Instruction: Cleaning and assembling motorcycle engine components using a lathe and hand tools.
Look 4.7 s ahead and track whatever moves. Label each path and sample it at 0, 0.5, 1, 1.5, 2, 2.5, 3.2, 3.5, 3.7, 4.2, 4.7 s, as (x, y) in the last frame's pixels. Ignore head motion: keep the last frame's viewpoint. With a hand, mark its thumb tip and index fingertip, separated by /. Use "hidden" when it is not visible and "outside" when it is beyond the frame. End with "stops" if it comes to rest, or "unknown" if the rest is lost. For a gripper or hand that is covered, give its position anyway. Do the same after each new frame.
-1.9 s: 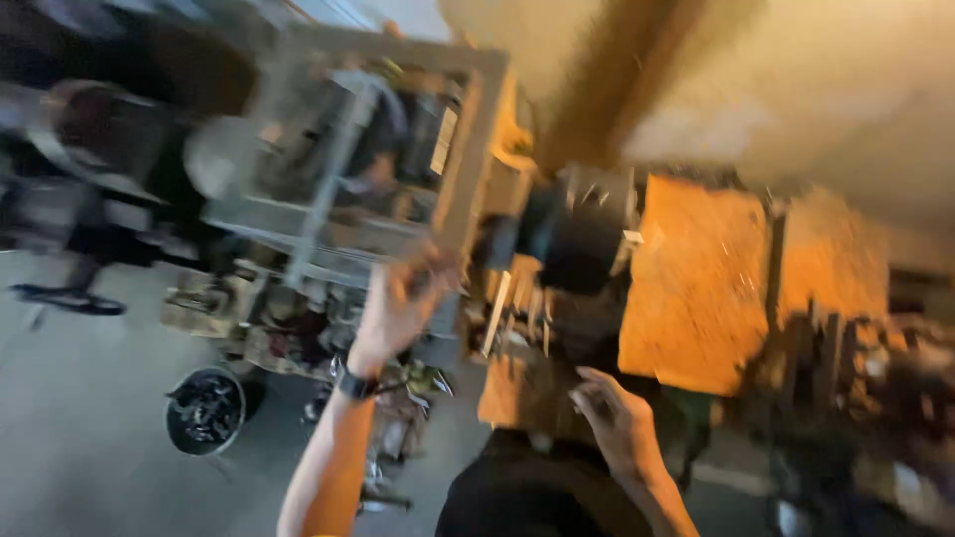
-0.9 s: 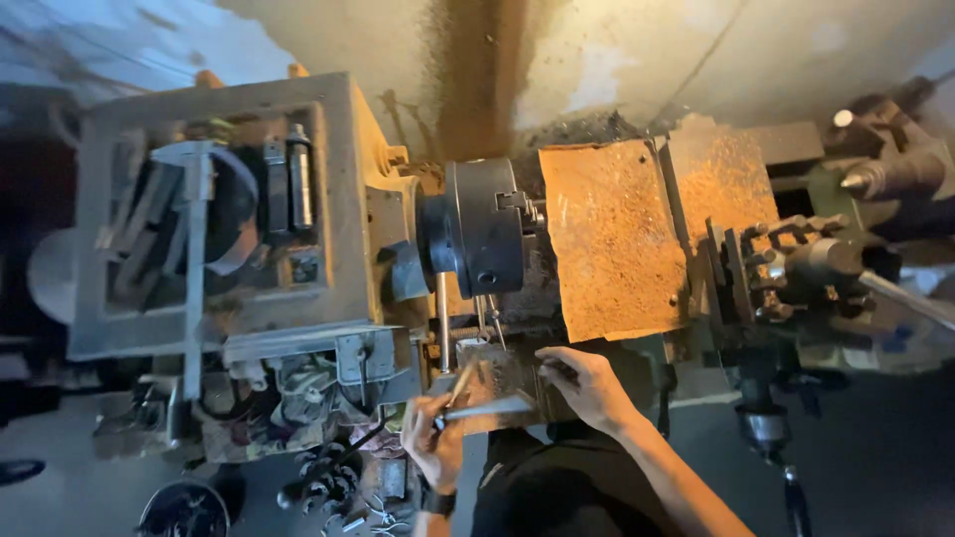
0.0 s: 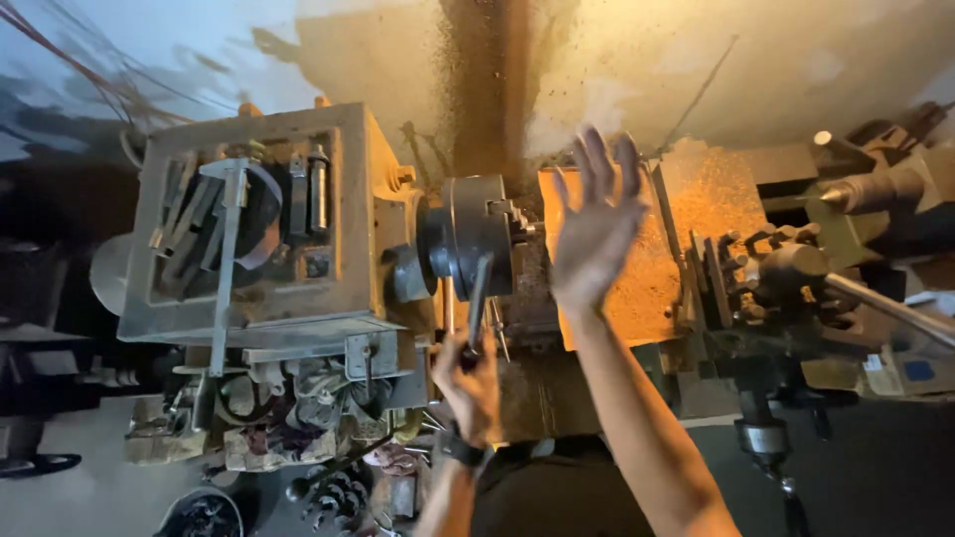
T-handle chuck key: (476, 313) (451, 347) (460, 317) (462, 334) (462, 334) hidden hidden hidden hidden hidden hidden
short shiny steel crank pin: (536, 228) (525, 220) (582, 306) hidden hidden hidden outside outside outside outside outside
left hand: (499, 337)/(488, 325) (471, 365)/(463, 359) (474, 331)/(469, 335) (523, 360)/(537, 368) unknown
right hand: (642, 210)/(619, 152) (522, 239)/(520, 218) (587, 314)/(585, 306) (572, 356)/(579, 333) outside outside outside outside outside outside outside

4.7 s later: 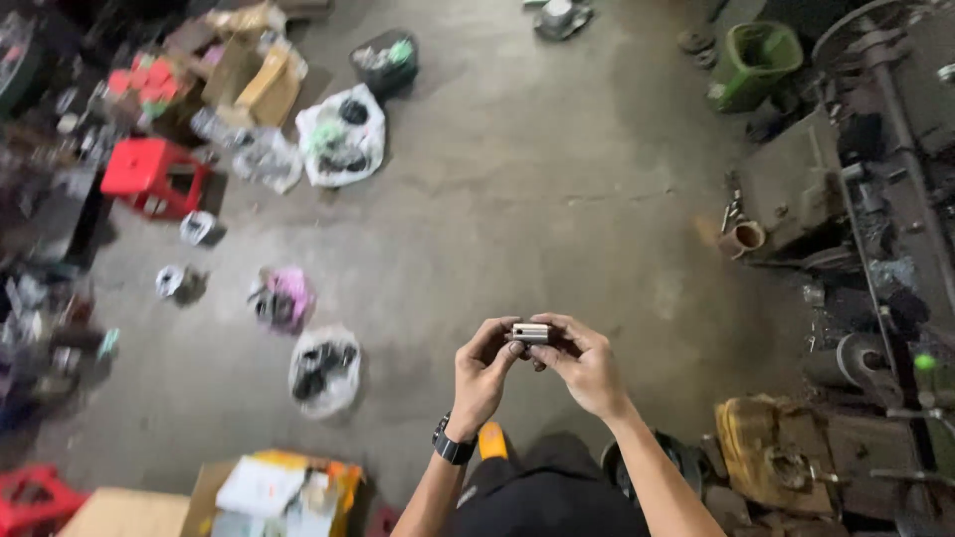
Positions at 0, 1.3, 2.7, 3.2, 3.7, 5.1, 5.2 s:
short shiny steel crank pin: (530, 333) outside hidden hidden outside hidden hidden
left hand: (520, 343)/(521, 322) outside unknown
right hand: (539, 348)/(536, 319) outside outside unknown

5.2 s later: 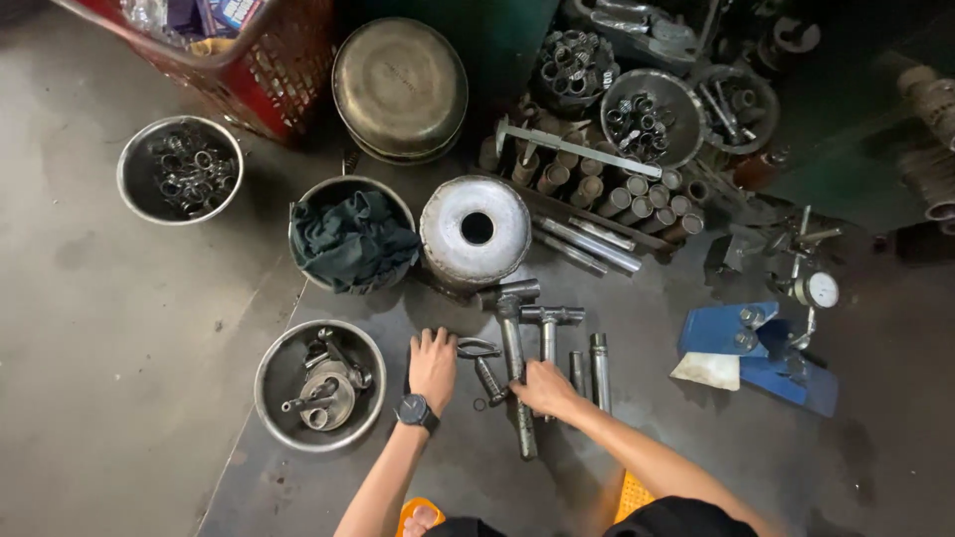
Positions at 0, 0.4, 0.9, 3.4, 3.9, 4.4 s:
metal pliers: (472, 348) (451, 341) (463, 344) stops
olive-gray cloth: hidden hidden hidden hidden (603, 440) (509, 463)
left hand: (448, 356)/(448, 340) (473, 371)/(478, 328) (499, 364)/(488, 355) (678, 294)/(678, 208) (442, 485)/(442, 466) (459, 506)/(434, 473)
right hand: (513, 385)/(533, 381) (508, 412)/(520, 413) (655, 192)/(657, 192) unknown

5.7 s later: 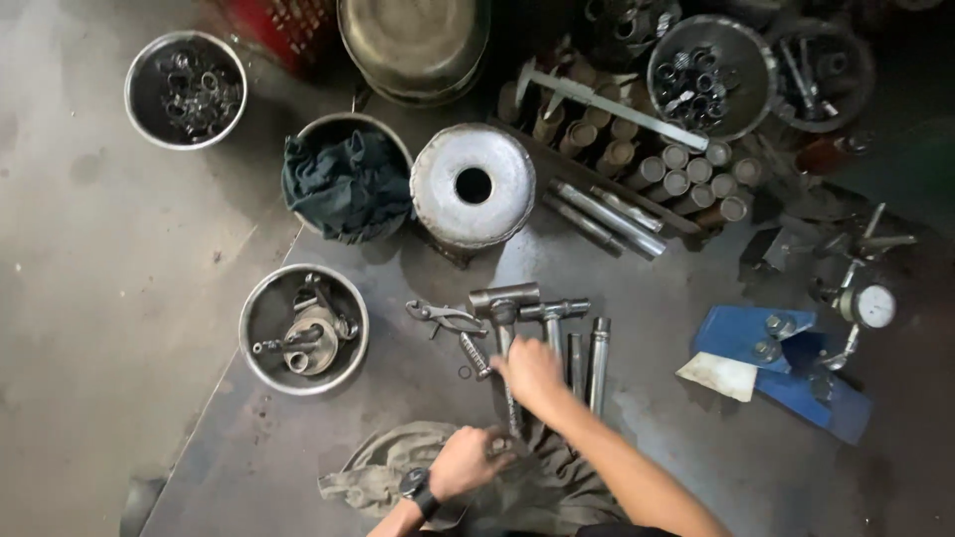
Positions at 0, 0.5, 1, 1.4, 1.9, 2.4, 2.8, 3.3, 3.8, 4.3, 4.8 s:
short shiny steel crank pin: (500, 443) (470, 409) (442, 376) (406, 356) (437, 312) (422, 316) hidden hidden hidden hidden hidden
large steel hammer: (507, 346) (512, 328) (639, 355) (642, 351) (650, 354) stops
olive-gray cloth: (448, 477) (491, 471) (491, 471) (491, 471) (491, 471) (491, 471) (491, 471) (505, 486) (508, 462) stops
round steel anvil with center hole: (473, 185) (473, 185) (473, 185) (473, 185) (460, 181) (488, 215) (492, 221) (496, 242) (495, 251) (497, 260) (497, 260)
left hand: (511, 461)/(509, 439) (516, 492)/(524, 452) (460, 386)/(458, 368) (431, 341)/(433, 333) (456, 298)/(459, 294) (444, 302)/(448, 300) (466, 288)/(474, 280) (434, 271)/(450, 264) (436, 281)/(454, 280) (411, 414)/(401, 349) (292, 370)/(265, 349)
right hand: (495, 348)/(522, 340) (505, 314)/(516, 319) (630, 347)/(641, 330) (605, 338)/(622, 332) (447, 252)/(423, 181) (480, 284)/(450, 217) (467, 267)/(491, 216) (638, 453)/(644, 447) (594, 411)/(607, 387) (458, 364)/(443, 336) (463, 410)/(456, 391)

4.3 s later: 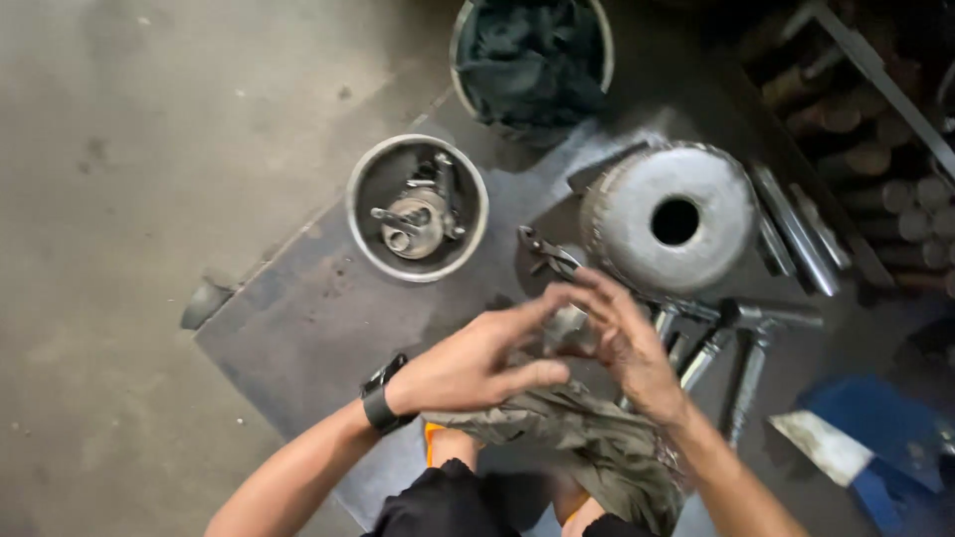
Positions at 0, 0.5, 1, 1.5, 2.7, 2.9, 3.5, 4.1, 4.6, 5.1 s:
round steel anvil with center hole: (671, 219) (671, 219) (671, 219) (671, 219) (671, 219) (667, 210) (643, 200) (699, 213) stops
crankshaft half with shaft: (412, 227) (411, 227) (413, 235) (401, 236) (759, 242) (715, 231) (694, 226) (707, 238) (693, 243) (707, 238)
small thin metal pin: hidden hidden hidden hidden hidden hidden hidden hidden (834, 298) (803, 310)
left hand: (554, 365)/(565, 289) (397, 246)/(380, 213) (383, 232)/(391, 193) (385, 248)/(387, 224) (564, 230)/(591, 235) (569, 214)/(599, 217) (564, 219)/(593, 223) (672, 271)/(689, 177) (676, 280)/(703, 182) (682, 277)/(697, 168)
right hand: (600, 326)/(586, 286) (540, 355)/(540, 334) (524, 356)/(528, 334) (517, 367)/(516, 345) (723, 285)/(798, 172) (685, 273)/(731, 173) (671, 273)/(693, 177) (781, 305)/(811, 279) (853, 301)/(893, 305) (802, 323)/(812, 318)

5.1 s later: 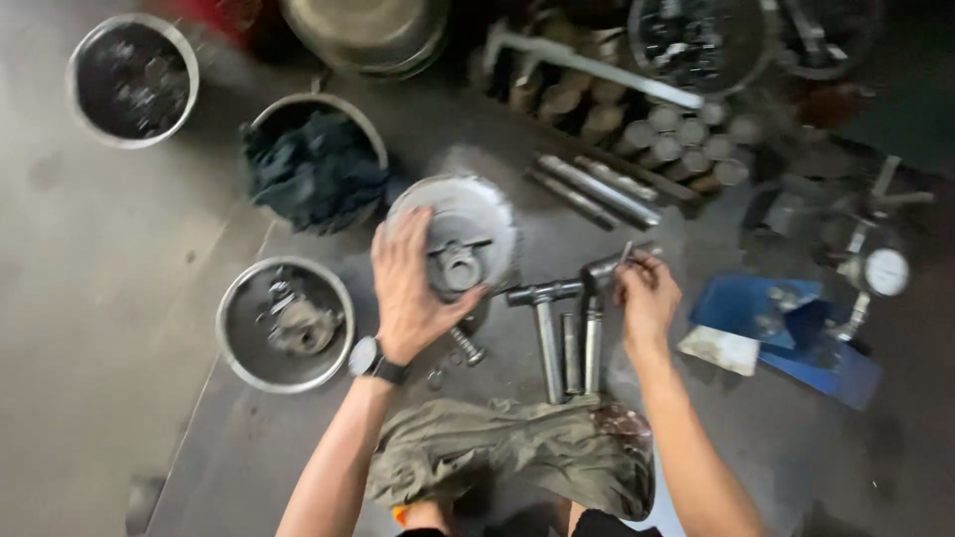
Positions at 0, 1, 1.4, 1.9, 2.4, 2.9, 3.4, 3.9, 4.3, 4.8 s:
threaded steel bolt: (466, 346) (479, 374) (467, 424) (464, 427) (460, 435) (484, 369) (458, 232) (505, 358) hidden hidden
small thin metal pin: (625, 255) (421, 263) (455, 223) (449, 223) (450, 223) (459, 232) (455, 242) hidden hidden hidden
left hand: (479, 287)/(423, 211) (425, 279)/(426, 251) (462, 244)/(459, 232) (457, 246)/(453, 231) (457, 246)/(455, 231) (461, 254)/(454, 236) (457, 269)/(461, 243) (470, 370)/(457, 361) (552, 366)/(544, 344) (539, 360)/(542, 329)
right hand: (629, 265)/(635, 257) (494, 384)/(494, 377) (467, 444)/(460, 432) (459, 449)/(455, 432) (459, 459)/(454, 431) (478, 385)/(465, 359) (446, 249)/(453, 218) (498, 368)/(511, 352) (560, 342)/(554, 333) (727, 196)/(741, 190)

